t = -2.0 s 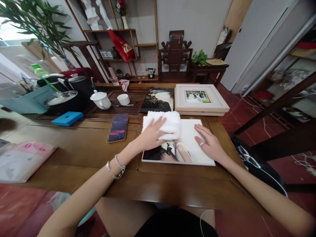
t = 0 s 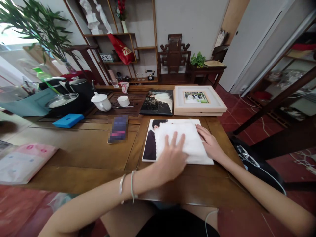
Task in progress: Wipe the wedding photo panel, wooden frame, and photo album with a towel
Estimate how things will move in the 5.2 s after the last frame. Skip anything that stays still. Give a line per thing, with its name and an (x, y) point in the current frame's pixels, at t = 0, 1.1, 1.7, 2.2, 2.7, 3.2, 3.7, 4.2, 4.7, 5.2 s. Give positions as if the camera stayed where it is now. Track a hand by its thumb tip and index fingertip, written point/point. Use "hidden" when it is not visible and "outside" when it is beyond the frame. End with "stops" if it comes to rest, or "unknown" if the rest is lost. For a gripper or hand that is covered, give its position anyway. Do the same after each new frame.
white towel: (179, 143) (182, 146) (176, 130) (164, 136) (171, 165) (154, 125) (169, 143) (167, 152) (164, 123) (165, 158)
left hand: (186, 161)/(185, 157) (182, 164)/(184, 161) (171, 141)/(183, 141) (166, 153)/(172, 147) (167, 188)/(169, 184) (156, 135)/(162, 131) (168, 161)/(175, 157) (168, 172)/(172, 167) (166, 136)/(170, 132) (162, 178)/(172, 169)

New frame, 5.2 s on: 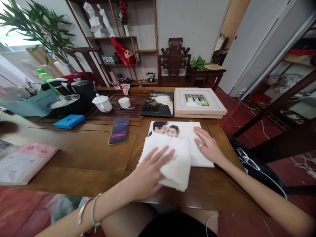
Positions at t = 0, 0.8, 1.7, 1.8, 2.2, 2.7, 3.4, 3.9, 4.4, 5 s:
white towel: (166, 160) (182, 161) (182, 162) (182, 154) (177, 134) (180, 138) (179, 156) (161, 129) (169, 155) (163, 144)
left hand: (163, 180)/(172, 171) (185, 184)/(185, 176) (188, 185)/(184, 176) (189, 175)/(186, 168) (187, 148)/(184, 143) (183, 156)/(183, 150) (179, 174)/(183, 170) (168, 143)/(168, 137) (171, 180)/(174, 173) (165, 165)/(166, 162)

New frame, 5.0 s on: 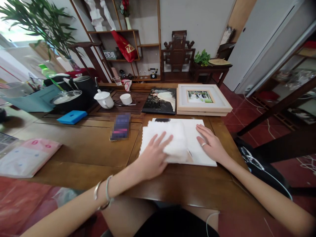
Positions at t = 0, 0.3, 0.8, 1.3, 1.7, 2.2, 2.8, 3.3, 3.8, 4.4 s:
white towel: (165, 142) (169, 143) (168, 141) (164, 126) (171, 159) (167, 124) (168, 154) (166, 122) (165, 154) (164, 122)
left hand: (167, 162)/(168, 159) (169, 161)/(175, 156) (170, 161)/(171, 157) (166, 139)/(172, 133) (173, 183)/(171, 176) (170, 137)/(172, 131) (165, 173)/(174, 164) (167, 134)/(172, 129) (160, 171)/(171, 162) (164, 134)/(169, 129)

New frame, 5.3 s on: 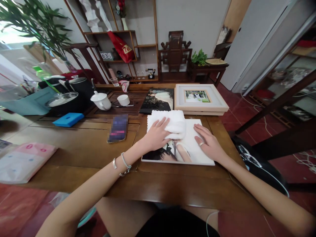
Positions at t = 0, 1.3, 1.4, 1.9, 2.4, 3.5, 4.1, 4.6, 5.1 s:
white towel: (166, 126) (178, 134) (180, 146) (177, 131) (186, 160) (177, 127) (171, 151) (159, 122) (161, 156)
left hand: (169, 139)/(171, 134) (181, 151)/(179, 146) (185, 165)/(182, 159) (184, 145)/(183, 138) (191, 175)/(189, 164) (172, 140)/(183, 136) (172, 168)/(173, 163) (160, 132)/(167, 127) (157, 175)/(167, 163)

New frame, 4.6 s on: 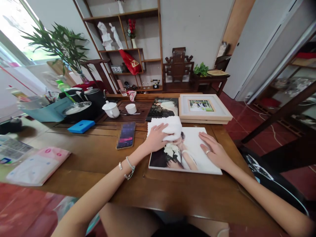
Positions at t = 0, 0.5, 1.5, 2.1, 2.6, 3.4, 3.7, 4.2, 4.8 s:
white towel: (164, 130) (167, 164) (168, 161) (165, 133) (172, 166) (166, 154) (174, 167) (166, 136) (176, 163)
left hand: (166, 140)/(172, 135) (163, 183)/(173, 171) (163, 180)/(175, 165) (166, 146)/(172, 139) (172, 190)/(179, 171) (166, 173)/(173, 160) (174, 189)/(180, 172) (168, 150)/(172, 142) (176, 184)/(180, 169)

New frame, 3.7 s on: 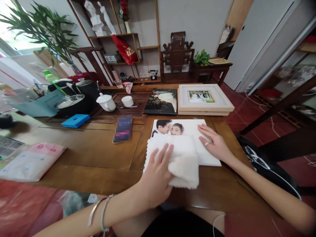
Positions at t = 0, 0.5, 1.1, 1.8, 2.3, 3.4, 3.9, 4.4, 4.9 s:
white towel: (172, 160) (163, 129) (174, 156) (163, 130) (175, 145) (177, 140) (190, 163) (181, 133) (190, 152)
left hand: (171, 181)/(178, 165) (166, 143)/(170, 135) (173, 176)/(178, 162) (164, 145)/(169, 139) (175, 164)/(179, 152) (182, 156)/(181, 149) (193, 186)/(190, 177) (187, 148)/(185, 141) (195, 168)/(192, 157)

